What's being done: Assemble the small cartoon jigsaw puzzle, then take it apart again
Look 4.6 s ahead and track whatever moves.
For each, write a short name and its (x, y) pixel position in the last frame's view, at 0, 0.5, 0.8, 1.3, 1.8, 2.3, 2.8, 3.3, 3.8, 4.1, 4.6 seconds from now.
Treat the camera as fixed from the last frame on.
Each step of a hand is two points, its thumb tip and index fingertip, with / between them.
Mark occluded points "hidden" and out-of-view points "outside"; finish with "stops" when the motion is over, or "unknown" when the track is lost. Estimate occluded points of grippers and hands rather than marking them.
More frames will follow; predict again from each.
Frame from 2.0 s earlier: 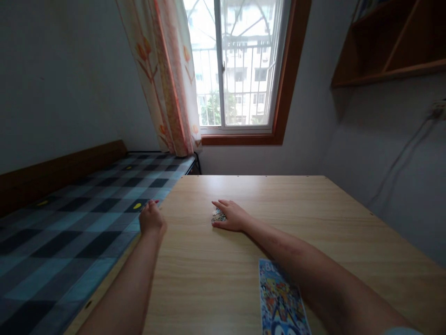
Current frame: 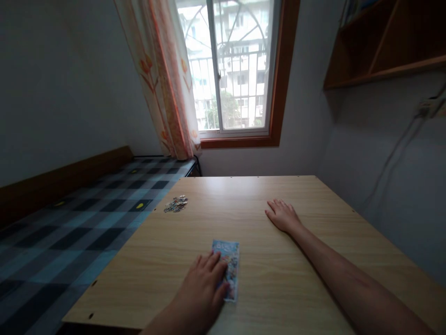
Bluey cartoon picture sheet: (224, 269) (138, 256) stops
left hand: (227, 287)/(229, 267) (139, 262)/(146, 247) (144, 268)/(149, 251) (222, 232)/(221, 219) (232, 206)/(227, 198) stops

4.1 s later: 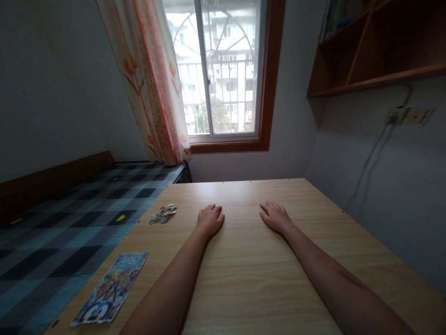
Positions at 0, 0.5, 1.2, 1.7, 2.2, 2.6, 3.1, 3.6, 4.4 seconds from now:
left hand: (223, 215)/(221, 209) (223, 215)/(221, 206) (223, 215)/(219, 203) (223, 215)/(220, 205) (223, 215)/(219, 204) (223, 215)/(221, 208) (223, 215)/(220, 206) (223, 215)/(220, 207) (207, 276)/(209, 276)

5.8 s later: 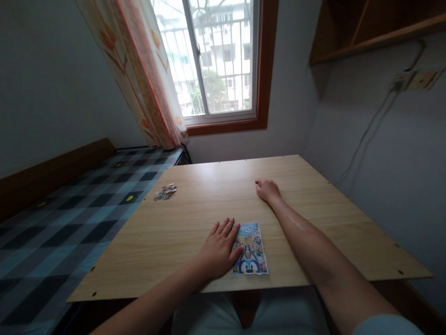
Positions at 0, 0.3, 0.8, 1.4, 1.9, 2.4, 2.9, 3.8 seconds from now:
pile of small jigsaw pieces: (166, 193) (166, 193) (166, 193) (166, 192) (170, 189) (185, 191) (223, 198) (240, 210)
left hand: (244, 249)/(240, 226) (240, 252)/(238, 228) (236, 252)/(234, 229) (162, 193)/(156, 190) (175, 187)/(172, 184) (190, 191)/(190, 187) (228, 196)/(227, 192) (231, 205)/(231, 197)
right hand: (258, 185)/(256, 183) (258, 185)/(256, 183) (258, 185)/(256, 183) (258, 186)/(255, 184) (257, 185)/(254, 184) (257, 185)/(254, 183) (256, 186)/(254, 183) (255, 207)/(249, 200)

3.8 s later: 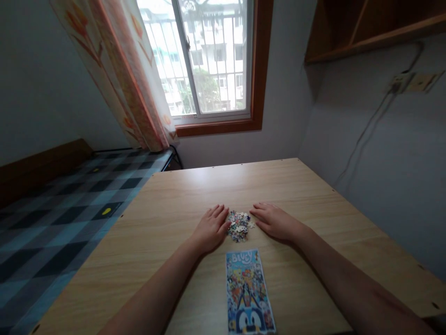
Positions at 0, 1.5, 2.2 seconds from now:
left hand: (228, 221)/(228, 209) (228, 222)/(234, 219) (225, 233)/(225, 225)
right hand: (256, 222)/(249, 213) (251, 226)/(241, 216) (248, 235)/(238, 219)

